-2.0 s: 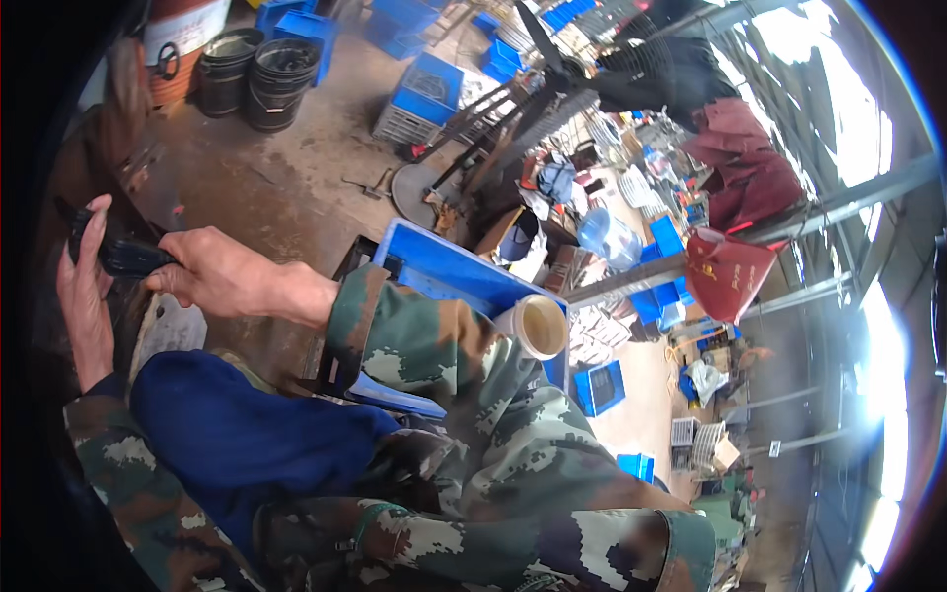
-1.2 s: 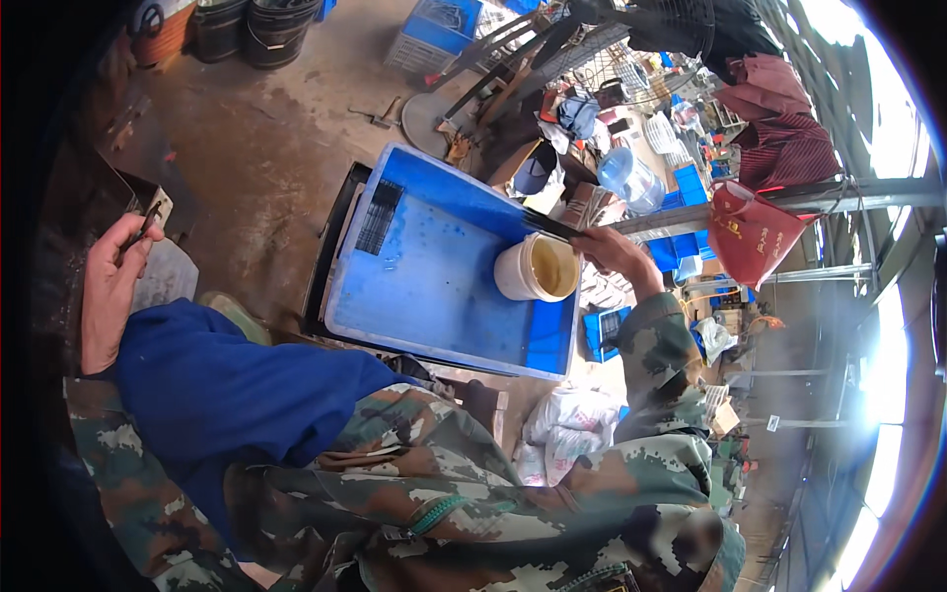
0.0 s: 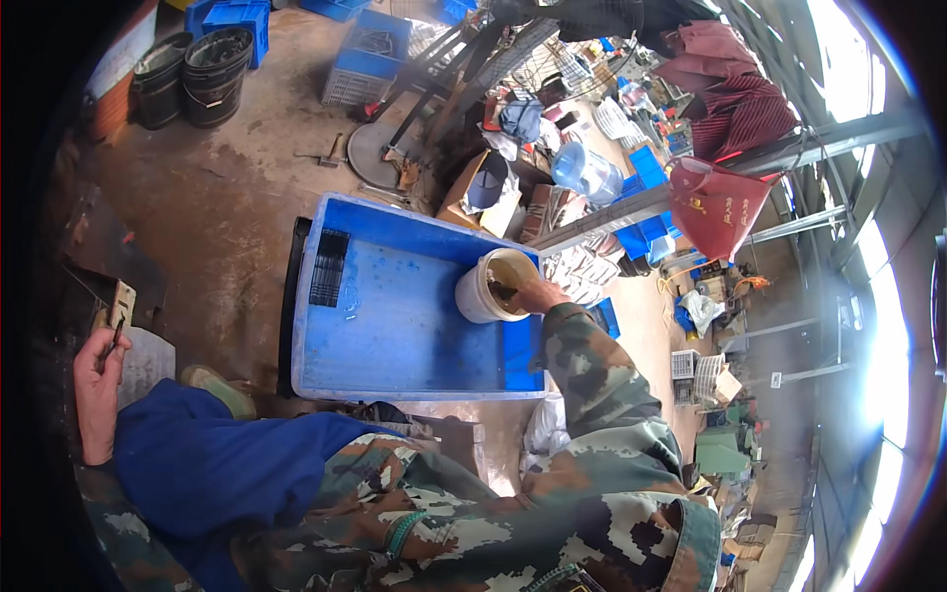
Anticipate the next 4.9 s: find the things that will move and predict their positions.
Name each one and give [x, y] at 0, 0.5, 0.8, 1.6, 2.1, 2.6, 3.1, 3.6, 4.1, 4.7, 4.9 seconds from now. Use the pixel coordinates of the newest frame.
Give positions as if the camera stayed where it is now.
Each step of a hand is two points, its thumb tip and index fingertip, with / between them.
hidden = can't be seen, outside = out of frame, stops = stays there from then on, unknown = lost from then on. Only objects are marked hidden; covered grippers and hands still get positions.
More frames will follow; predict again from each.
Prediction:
bunch of dark metal blades: [503, 292] [525, 266] [408, 267] [345, 254] [344, 252] [340, 251] [340, 251] hidden hidden hidden hidden
right hand: [514, 301]/[522, 298] [533, 290]/[531, 292] [427, 280]/[422, 296] [357, 263]/[359, 280] [350, 272]/[364, 268] [359, 271]/[372, 254] [340, 271]/[348, 247] unknown

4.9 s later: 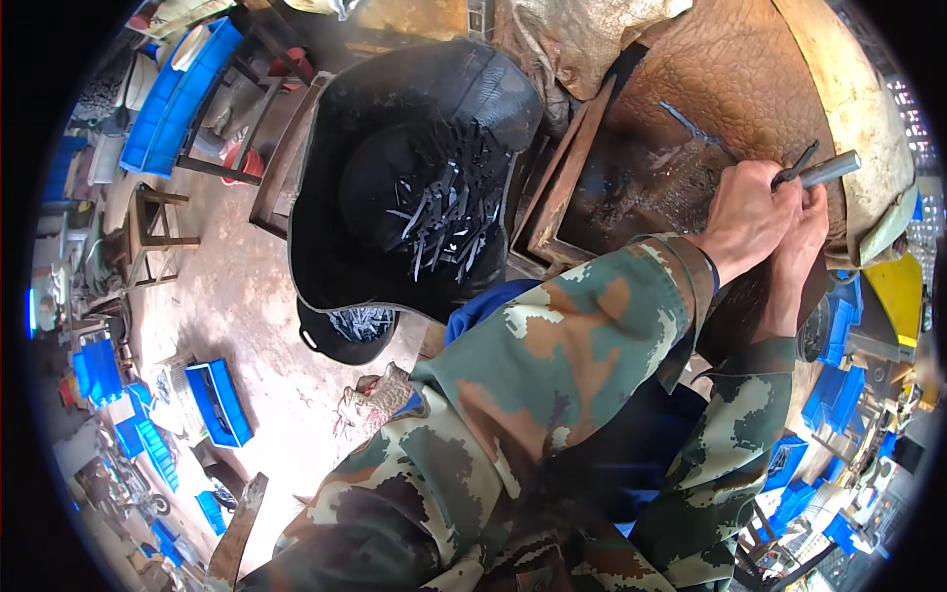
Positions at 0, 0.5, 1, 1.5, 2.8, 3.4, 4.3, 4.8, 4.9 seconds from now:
metal grinding jig with rod handle: [681, 185] [684, 187] [737, 204] [698, 278] [682, 291] [682, 291] [689, 292] [716, 279] [717, 262]
dark metal scissor blade: [796, 166] [794, 170] [772, 161] [742, 186] [714, 185] [683, 224] [688, 226] [667, 122] [677, 119]
dark metal scissor blade: [685, 121] [687, 126] [673, 119] hidden [760, 269] [755, 291] hidden hidden hidden
left hand: [788, 185]/[784, 194] [783, 187]/[781, 195] [764, 181]/[751, 182] [738, 201]/[724, 186] [702, 195]/[688, 199] [659, 214]/[671, 213] [674, 183]/[650, 177] [750, 198]/[736, 190] [760, 204]/[747, 198]
right hand: [791, 175]/[789, 174] [791, 176]/[791, 174] [771, 164]/[770, 167] [681, 359]/[676, 340] [776, 268]/[766, 258] [766, 290]/[755, 276] [662, 382]/[654, 352] [758, 271]/[761, 256] [777, 231]/[779, 221]

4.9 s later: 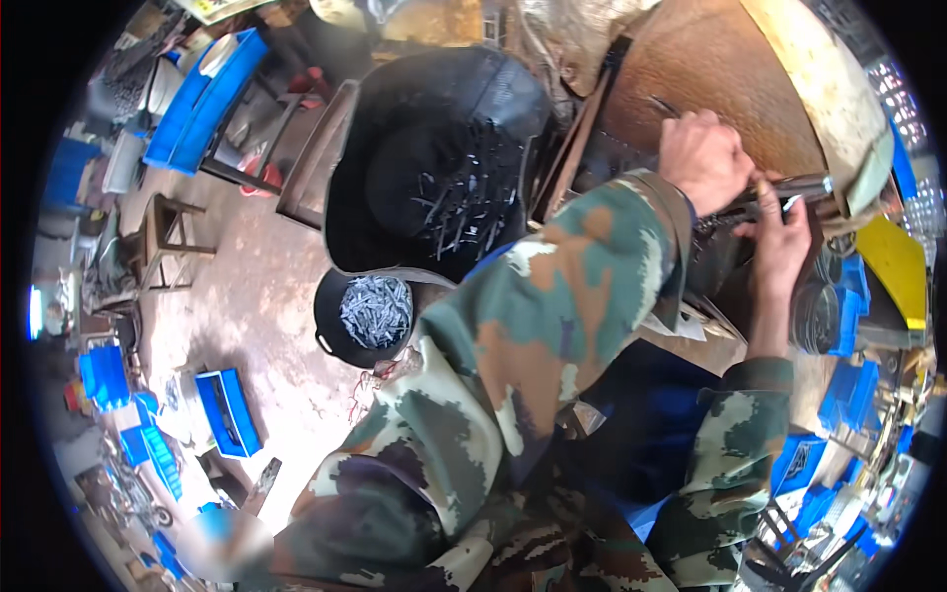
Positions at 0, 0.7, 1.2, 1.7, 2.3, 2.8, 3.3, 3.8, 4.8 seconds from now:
metal grinding jig with rod handle: [713, 219] [724, 210] [701, 169] [703, 171] [701, 171] [706, 174] [706, 176] [711, 180] [714, 188]
dark metal scissor blade: [666, 107] [674, 106] [662, 101] [668, 104] [663, 103] [663, 104] [654, 99] stops
dark metal scissor blade: hidden [800, 154] [782, 144] [787, 148] [784, 146] [778, 146] stops
small bunch of dark scissor blades: hidden hidden hidden hidden hidden [538, 123] [640, 111] [735, 112] [747, 123]
left hand: [741, 158]/[730, 156] [743, 138]/[737, 140] [428, 182]/[423, 181] [450, 197]/[439, 190] [440, 173]/[436, 172] [511, 113]/[525, 148] [778, 90]/[784, 119] [725, 131]/[727, 139] [742, 145]/[738, 150]
right hand: [761, 181]/[763, 176] [777, 135]/[777, 135] [759, 122]/[757, 123] [766, 126]/[764, 127] [761, 122]/[762, 124] [757, 125]/[758, 125] [753, 121]/[754, 123] [754, 120]/[754, 124] [761, 124]/[759, 129]

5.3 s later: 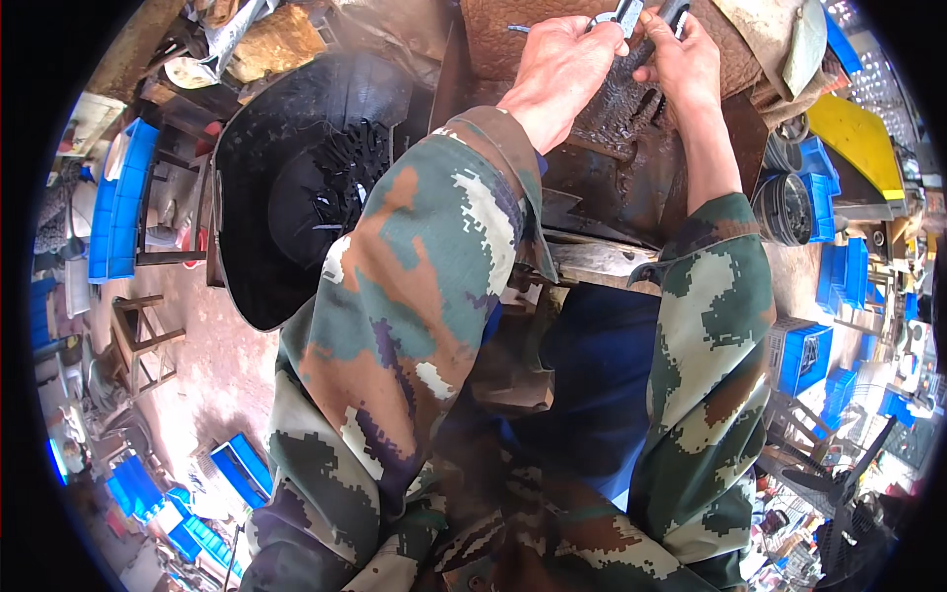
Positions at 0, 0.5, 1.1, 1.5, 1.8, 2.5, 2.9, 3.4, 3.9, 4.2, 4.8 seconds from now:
left hand: [617, 38]/[623, 51] [619, 37]/[620, 55] [618, 34]/[624, 54] [618, 34]/[621, 54] [617, 35]/[620, 55] [620, 35]/[626, 56] [623, 37]/[629, 58] [626, 40]/[628, 61] [629, 40]/[634, 62] stops

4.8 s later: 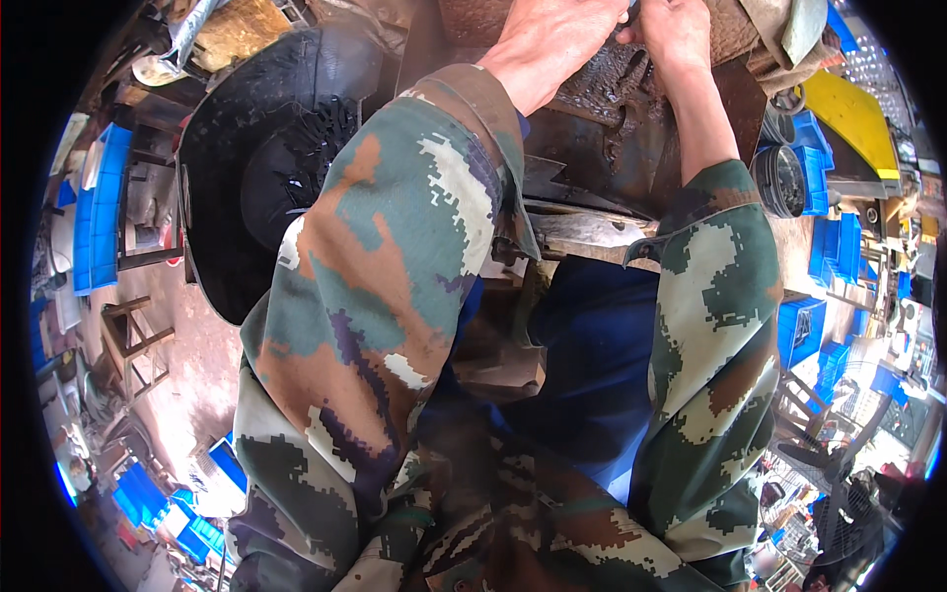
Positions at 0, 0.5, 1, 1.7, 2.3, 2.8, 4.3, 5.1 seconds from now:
metal grinding jig with rod handle: [605, 80] [607, 80] [608, 82] [605, 77] [567, 118] [595, 149] [582, 142] [582, 142]
dark metal scissor blade: hidden hidden hidden outside hidden hidden [667, 119] [686, 148]
small bunch of dark scissor blades: hidden hidden hidden outside outside [563, 68] [567, 78] [535, 33]
left hand: outside/[625, 21] [625, 2]/[624, 27] [624, 7]/[620, 32] [620, 1]/[617, 26] [579, 0]/[563, 12] [539, 80]/[525, 74] [533, 88]/[547, 93] [513, 42]/[498, 55]
right hand: outside outside outside outside [610, 121]/[615, 106] [604, 237]/[582, 213] [717, 99]/[683, 92] [658, 146]/[644, 154]

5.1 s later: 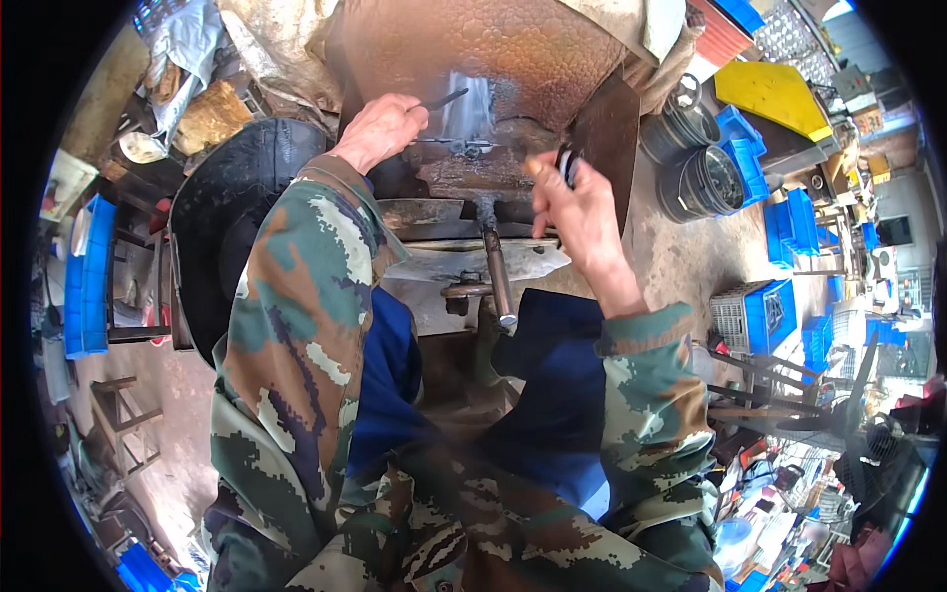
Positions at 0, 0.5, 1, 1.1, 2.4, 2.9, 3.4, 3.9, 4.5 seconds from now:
metal grinding jig with rod handle: [481, 181] [512, 185] [480, 144] [527, 134] [512, 125] [508, 125] [510, 128] [511, 127] [496, 119]
dark metal scissor blade: [573, 167] [569, 120] [564, 76] [595, 58] [552, 29] [540, 26] [542, 25] [543, 24] hidden
small bunch of dark scissor blades: [441, 101] [482, 98] [470, 44] [514, 45] [502, 58] [497, 58] [499, 56] [500, 55] [482, 63]
left hand: [424, 112]/[416, 125] [467, 111]/[470, 122] [454, 62]/[455, 64] [498, 62]/[498, 65] [482, 78]/[481, 79] [479, 79]/[477, 78] [478, 77]/[476, 77] [478, 76]/[474, 78] [473, 79]/[464, 88]
right hand: [536, 165]/[531, 176] [550, 274]/[519, 250] [515, 74]/[522, 70] [552, 56]/[559, 55] [511, 26]/[519, 28] [502, 25]/[513, 26] [503, 26]/[516, 29] [504, 26]/[516, 28] [498, 26]/[505, 30]

